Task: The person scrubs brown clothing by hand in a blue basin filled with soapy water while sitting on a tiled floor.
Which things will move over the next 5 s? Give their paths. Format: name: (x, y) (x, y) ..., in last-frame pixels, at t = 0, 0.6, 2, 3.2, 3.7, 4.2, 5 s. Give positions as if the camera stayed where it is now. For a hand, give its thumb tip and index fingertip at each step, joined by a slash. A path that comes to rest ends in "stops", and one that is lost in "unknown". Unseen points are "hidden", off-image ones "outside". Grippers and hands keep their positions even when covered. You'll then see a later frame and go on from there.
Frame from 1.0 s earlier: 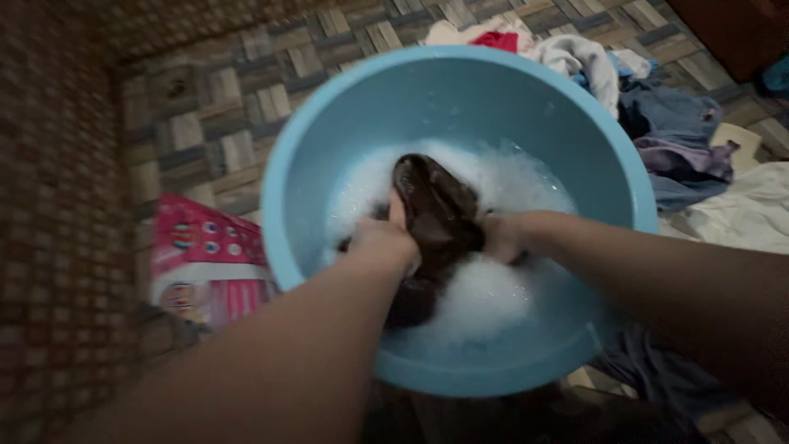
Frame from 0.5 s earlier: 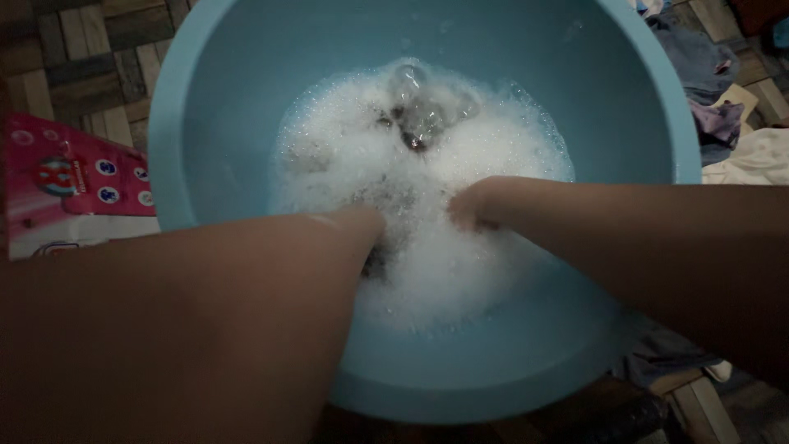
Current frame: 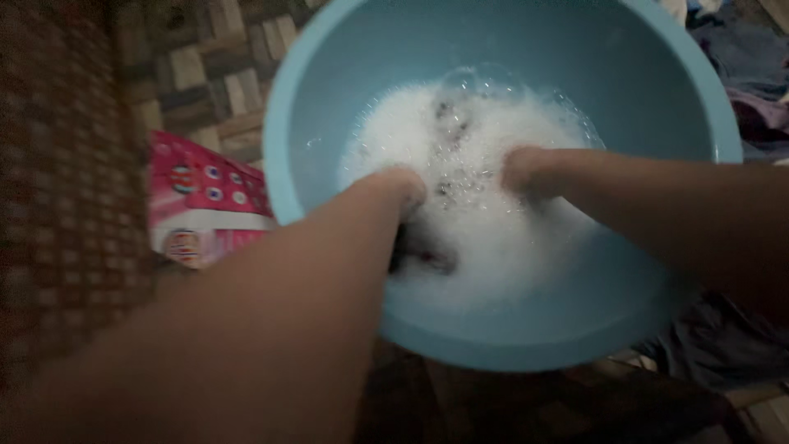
dark brown shirt with patch: (432, 228) (484, 125) (468, 218) (514, 163) (507, 83) (510, 128) (527, 68)
left hand: (410, 185)/(409, 157) (379, 71)/(382, 83) (450, 236)/(436, 183) (517, 223)/(448, 156) (575, 99)/(494, 103) (403, 98)/(413, 119) (503, 37)/outside
right hand: (491, 171)/(488, 175) (613, 25)/(597, 20) (488, 239)/(435, 177) (503, 126)/(507, 110) outside (631, 29)/(604, 6) outside

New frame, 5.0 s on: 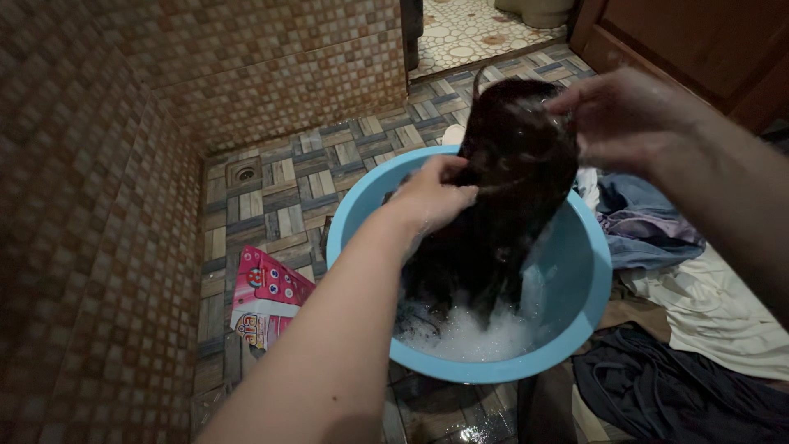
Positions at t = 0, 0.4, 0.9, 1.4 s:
dark brown shirt with patch: (493, 203) (460, 206) (429, 234) (450, 223)
left hand: (477, 189)/(464, 158) (455, 189)/(435, 180) (396, 208)/(399, 200) (397, 182)/(397, 169)
right hand: (552, 107)/(528, 115) (511, 65)/(485, 71) (482, 154)/(468, 147) (508, 220)/(503, 223)

